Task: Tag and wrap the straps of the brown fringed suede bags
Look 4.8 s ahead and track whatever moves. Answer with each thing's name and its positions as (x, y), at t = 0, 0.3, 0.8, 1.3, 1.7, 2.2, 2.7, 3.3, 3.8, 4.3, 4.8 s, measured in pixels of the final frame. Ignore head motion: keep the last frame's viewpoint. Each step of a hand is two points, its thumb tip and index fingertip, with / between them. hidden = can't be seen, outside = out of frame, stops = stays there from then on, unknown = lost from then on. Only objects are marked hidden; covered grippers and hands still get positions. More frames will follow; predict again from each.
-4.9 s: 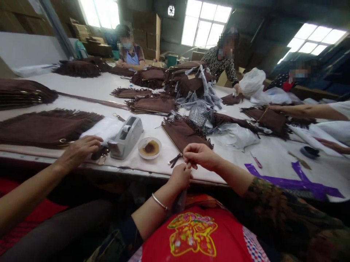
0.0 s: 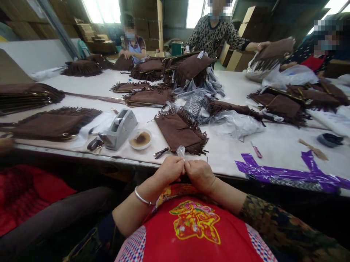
small white translucent wrapping sheet: hidden hidden hidden hidden hidden hidden hidden hidden (208, 125) (190, 156) (190, 164)
left hand: (185, 164)/(183, 170) (182, 161)/(180, 163) (189, 158)/(189, 163) (178, 155)/(177, 157) (184, 155)/(182, 159) (186, 153)/(184, 158) (187, 153)/(185, 158) (187, 149)/(184, 156) (184, 151)/(183, 154) (186, 153)/(185, 155) (189, 157)/(187, 159)
right hand: (187, 169)/(186, 170) (187, 164)/(187, 167) (190, 164)/(190, 168) (188, 158)/(188, 163) (180, 159)/(183, 163) (185, 159)/(182, 165) (181, 160)/(185, 167) (220, 131)/(220, 132) (213, 129)/(212, 133) (191, 162)/(194, 167) (195, 155)/(196, 167)

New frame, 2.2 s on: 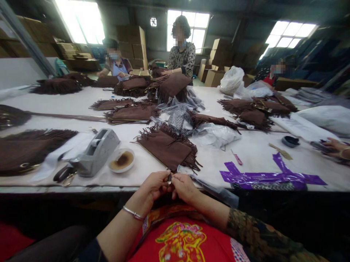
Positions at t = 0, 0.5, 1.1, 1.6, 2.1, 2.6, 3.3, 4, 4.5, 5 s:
small white translucent wrapping sheet: hidden hidden hidden (191, 140) (176, 174) (176, 183) (173, 190) (170, 192) (169, 192) (162, 192)
left hand: (172, 171)/(170, 177) (173, 171)/(171, 177) (172, 168)/(170, 175) (169, 169)/(168, 173) (171, 171)/(171, 173) (174, 175)/(173, 178) (171, 169)/(172, 173) (172, 172)/(172, 176) (169, 173)/(172, 180) (161, 186)/(160, 190)
right hand: (171, 178)/(169, 186) (167, 180)/(172, 187) (203, 143)/(204, 143) (195, 143)/(195, 146) (177, 181)/(181, 186) (180, 173)/(182, 186) (174, 193)/(175, 196) (171, 192)/(173, 196) (169, 179)/(176, 187) (167, 182)/(170, 190)

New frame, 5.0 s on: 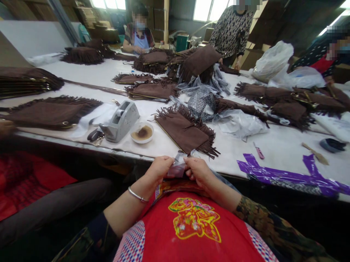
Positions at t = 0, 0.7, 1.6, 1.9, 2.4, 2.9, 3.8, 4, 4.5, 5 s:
small white translucent wrapping sheet: (178, 166) (177, 156) (173, 155) (173, 158) (172, 154) (173, 153) (180, 146) (181, 144) (177, 151) (175, 154)
left hand: (177, 160)/(175, 164) (177, 149)/(175, 156) (177, 152)/(179, 156) (179, 153)/(179, 156) (178, 150)/(180, 154) (181, 151)/(181, 155) (178, 152)/(176, 147) (178, 149)/(178, 151) (187, 145)/(184, 150) (182, 152)/(183, 154)
right hand: (184, 158)/(185, 166) (181, 156)/(180, 159) (184, 152)/(181, 149) (185, 154)/(182, 149) (188, 149)/(187, 150) (188, 145)/(189, 148) (187, 144)/(187, 147) (188, 144)/(188, 147) (188, 148)/(188, 150) (185, 155)/(183, 148)

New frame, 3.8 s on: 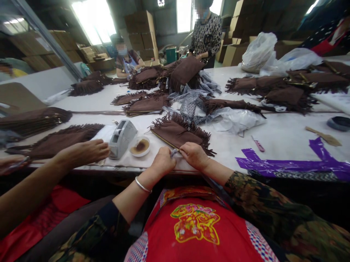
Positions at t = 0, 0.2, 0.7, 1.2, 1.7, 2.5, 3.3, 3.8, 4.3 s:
small white translucent wrapping sheet: (174, 153) (175, 151) (172, 159) (170, 162) (171, 162) (174, 160) hidden hidden (174, 161)
left hand: (173, 159)/(172, 155) (173, 156)/(173, 158) (179, 152)/(178, 157) (176, 159)/(177, 161) (175, 158)/(175, 162) (173, 157)/(175, 162) (176, 158)/(175, 164) (173, 158)/(172, 165) (175, 163)/(176, 164)
right hand: (180, 150)/(182, 153) (181, 150)/(182, 153) (182, 153)/(183, 156) (179, 161)/(177, 155) (178, 159)/(177, 157) (176, 165)/(176, 159) (176, 156)/(174, 154) (175, 162)/(176, 163) (177, 160)/(173, 157)

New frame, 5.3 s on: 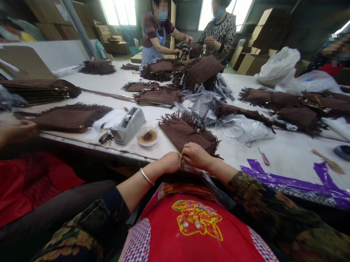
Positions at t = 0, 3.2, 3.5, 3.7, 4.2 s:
brown fringed suede bag with strap: (189, 135) hidden (172, 127) (177, 129) (185, 131)
right hand: (184, 157)/(184, 158) (93, 153)/(101, 154) (178, 145)/(181, 148) (189, 148)/(190, 151) (188, 153)/(192, 154)

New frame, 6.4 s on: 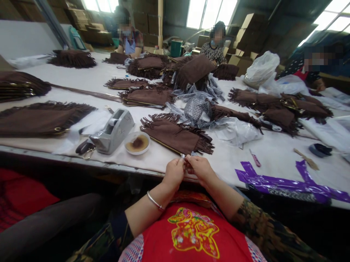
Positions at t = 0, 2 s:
left hand: (185, 159)/(187, 165) (180, 164)/(180, 170)

